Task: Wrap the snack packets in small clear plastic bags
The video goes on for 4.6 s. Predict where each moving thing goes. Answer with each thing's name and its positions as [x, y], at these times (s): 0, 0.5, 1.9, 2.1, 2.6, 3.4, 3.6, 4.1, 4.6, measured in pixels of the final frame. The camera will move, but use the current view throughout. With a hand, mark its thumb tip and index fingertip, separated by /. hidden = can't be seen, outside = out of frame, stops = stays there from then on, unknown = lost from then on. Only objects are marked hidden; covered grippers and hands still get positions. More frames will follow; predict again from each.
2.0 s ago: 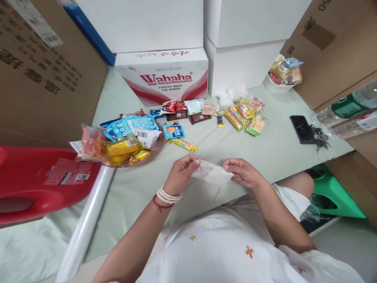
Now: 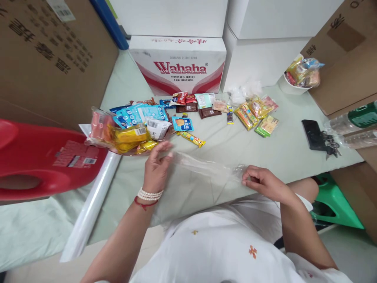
clear plastic bag: [209, 170] [209, 172] [198, 181] [208, 177] [207, 170] [205, 175] [205, 172] [197, 166] [207, 164]
left hand: [174, 154]/[168, 146] [220, 177]/[213, 181] [181, 179]/[180, 179] [206, 159]/[203, 167] [208, 149]/[204, 158] [166, 161]/[162, 166] [167, 156]/[163, 162] [180, 172]/[180, 165] [180, 148]/[175, 152]
right hand: [241, 182]/[244, 186] [220, 203]/[221, 209] [210, 162]/[212, 169] [210, 160]/[212, 168] [209, 156]/[209, 163] [238, 147]/[238, 154] [237, 152]/[235, 156] [213, 146]/[213, 148] [222, 135]/[223, 140]

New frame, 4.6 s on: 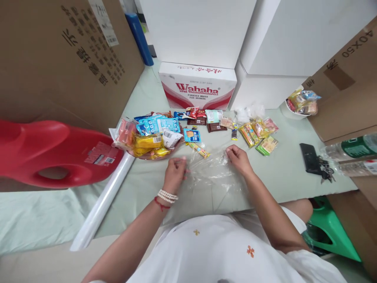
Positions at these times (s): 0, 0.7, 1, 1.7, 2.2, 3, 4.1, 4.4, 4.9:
clear plastic bag: [211, 175] [215, 176] [213, 178] [213, 177] [213, 177] [213, 177] [213, 183] [215, 179] [214, 166]
brown snack packet: [216, 127] [216, 127] [216, 127] [208, 124] [196, 119] [208, 171] [218, 173] stops
left hand: [189, 158]/[183, 160] [189, 165]/[187, 158] [193, 175]/[195, 161] [194, 180]/[193, 162] [193, 179]/[193, 162] [193, 182]/[192, 161] [182, 211]/[192, 197] [186, 188]/[190, 188] [176, 170]/[171, 162]
right hand: [227, 150]/[227, 154] [237, 144]/[239, 138] [233, 179]/[230, 168] [210, 126]/[210, 123] [201, 127]/[200, 119] [215, 177]/[207, 165] [235, 214]/[227, 188] [242, 192]/[238, 196] [228, 150]/[226, 143]

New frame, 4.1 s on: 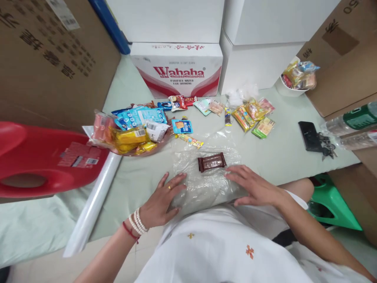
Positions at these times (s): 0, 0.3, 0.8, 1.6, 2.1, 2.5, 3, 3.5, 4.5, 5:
clear plastic bag: [207, 173] [209, 168] [208, 155] [206, 161] [209, 160] [212, 158] [217, 159] [200, 157] [298, 124] [275, 115]
brown snack packet: [211, 162] [211, 162] [211, 162] [208, 162] [208, 160] [209, 159] [212, 158] [200, 157] [297, 124] [275, 115]
left hand: [178, 204]/[187, 189] [179, 181]/[184, 181] [166, 163]/[160, 155] [197, 171]/[207, 168] [195, 158]/[188, 145] [204, 165]/[208, 159] [210, 168]/[216, 158] [186, 167]/[192, 155] [195, 175]/[196, 172] unknown
right hand: [233, 201]/[222, 176] [239, 179]/[235, 183] [221, 137]/[219, 130] [220, 169]/[204, 165] [216, 169]/[202, 166] [214, 169]/[203, 169] [230, 158]/[229, 159] [196, 168]/[201, 157] [305, 119]/[302, 117] [287, 92]/[283, 93]

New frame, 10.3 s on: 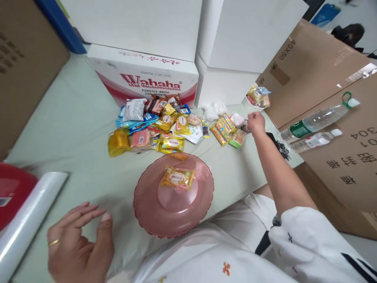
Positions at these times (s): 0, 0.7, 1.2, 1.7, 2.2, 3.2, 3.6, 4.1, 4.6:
folded clear plastic bag: [237, 119] [236, 118] [233, 140] [199, 198] [135, 219] hidden hidden [133, 213] hidden
pink snack packet: hidden [238, 120] [236, 127] [192, 180] [176, 190] [164, 212] stops
orange and gold snack packet: [220, 133] [220, 133] [220, 133] [220, 133] [220, 133] [220, 133] [220, 133] [216, 133] [195, 196]
left hand: [113, 213]/[106, 214] [119, 209]/[115, 210] [168, 204]/[166, 193] [191, 194]/[188, 194] [127, 212]/[126, 209] [158, 199]/[173, 186] unknown
right hand: [249, 114]/[249, 114] [238, 124]/[242, 118] [232, 138]/[236, 127] [204, 182]/[190, 169] [184, 187]/[179, 173] [227, 132]/[225, 133] [217, 134]/[225, 128] [218, 134]/[219, 133] [192, 187]/[191, 192]

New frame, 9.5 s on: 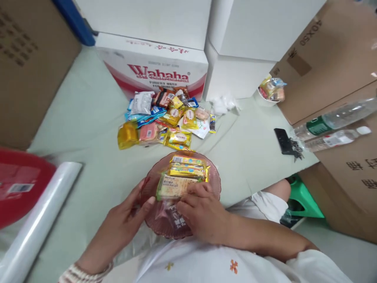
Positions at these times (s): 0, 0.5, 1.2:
clear plastic bag: [175, 215] [203, 192] [242, 161]
brown snack packet: [175, 215] [203, 192] [243, 160]
pink plastic plate: [181, 194] [202, 175] [229, 150]
pink snack packet: [163, 210] [189, 189] [224, 161]
orange and gold snack packet: [206, 175] [223, 161] [246, 143]
green cracker packet: [176, 187] [197, 168] [226, 142]
yellow candy stick packet: [187, 167] [202, 150] [222, 128]
right hand: [180, 215]/[179, 216] [242, 110]/[246, 106] [257, 110]/[253, 108]

